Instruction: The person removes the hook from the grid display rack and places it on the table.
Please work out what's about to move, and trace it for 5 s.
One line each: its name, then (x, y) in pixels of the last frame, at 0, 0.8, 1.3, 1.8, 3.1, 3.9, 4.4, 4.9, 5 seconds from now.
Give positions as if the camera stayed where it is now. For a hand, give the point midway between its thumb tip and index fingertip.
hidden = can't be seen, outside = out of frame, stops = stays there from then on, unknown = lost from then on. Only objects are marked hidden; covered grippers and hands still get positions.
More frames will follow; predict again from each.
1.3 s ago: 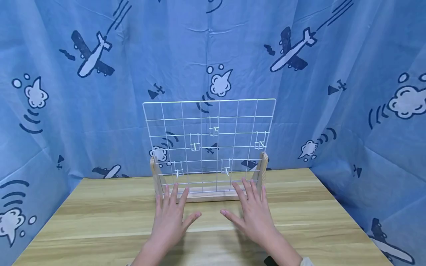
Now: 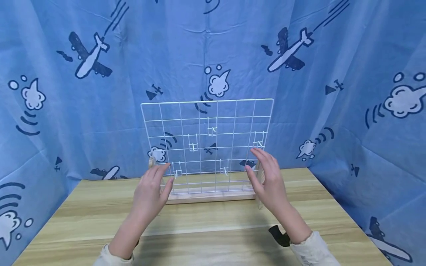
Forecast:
left hand: (179, 172) (158, 153) (158, 154) (160, 157) stops
right hand: (255, 158) (265, 147) (268, 144) stops

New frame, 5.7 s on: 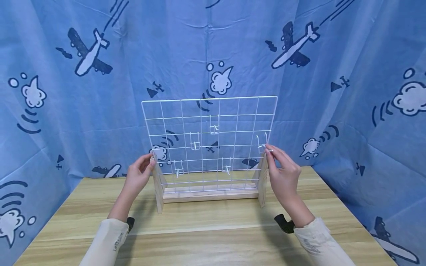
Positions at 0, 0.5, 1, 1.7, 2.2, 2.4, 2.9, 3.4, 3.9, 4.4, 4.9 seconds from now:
white wire hook: (262, 145) (262, 152) (260, 160) (254, 168) (251, 175) (250, 178) (249, 185) (249, 191) (248, 195) (248, 199) (247, 203)
right hand: (273, 148) (273, 156) (271, 164) (263, 175) (260, 183) (259, 185) (258, 191) (258, 197) (257, 200) (257, 203) (256, 207)

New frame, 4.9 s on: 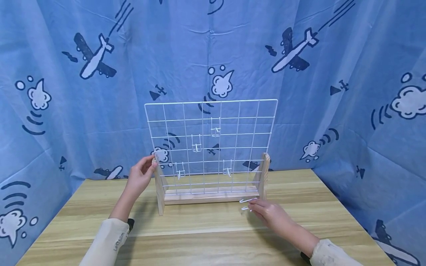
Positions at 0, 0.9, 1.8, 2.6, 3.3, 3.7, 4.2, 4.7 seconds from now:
white wire hook: (248, 205) (244, 208) (242, 211) stops
right hand: (257, 208) (254, 210) (250, 218) (251, 222) (248, 207) (245, 195) (240, 180) (236, 172)

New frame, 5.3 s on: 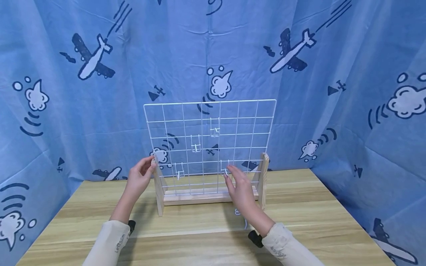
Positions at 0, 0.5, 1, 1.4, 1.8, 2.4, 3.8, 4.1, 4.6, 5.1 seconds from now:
white wire hook: (225, 169) (223, 169) (224, 167) (225, 165) (226, 165) (225, 169) (221, 181) (220, 183) (220, 188) (220, 194)
right hand: (232, 171) (232, 170) (232, 168) (233, 167) (235, 168) (233, 174) (232, 188) (231, 190) (231, 196) (230, 201)

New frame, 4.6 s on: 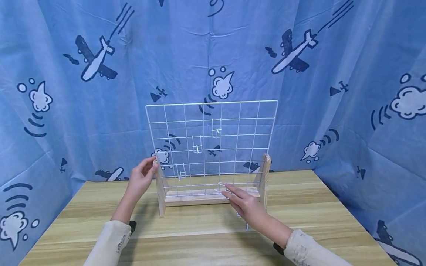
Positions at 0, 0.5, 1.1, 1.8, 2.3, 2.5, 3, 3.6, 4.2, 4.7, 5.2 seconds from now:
white wire hook: (222, 188) (221, 195) (220, 201) (219, 208) (219, 209) (220, 210) (220, 211) (219, 213) (220, 214) stops
right hand: (233, 197) (232, 202) (230, 207) (230, 213) (231, 216) (230, 216) (229, 222) (229, 225) (229, 226) (230, 225) (231, 212)

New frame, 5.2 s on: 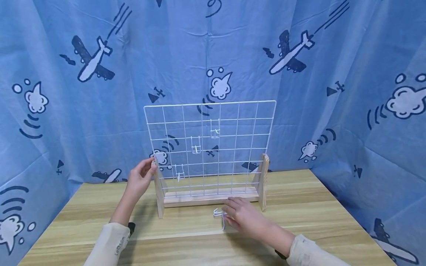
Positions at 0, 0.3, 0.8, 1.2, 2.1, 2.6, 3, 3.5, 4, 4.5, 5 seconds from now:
white wire hook: (215, 131) (215, 131) (215, 131) (215, 131) (215, 131) (214, 130) (213, 130) (212, 130) (212, 126) (212, 131) (211, 148)
right hand: (230, 212) (232, 199) (237, 178) (234, 165) (225, 134) (222, 133) (219, 133) (219, 133) (218, 130) (220, 136) (219, 152)

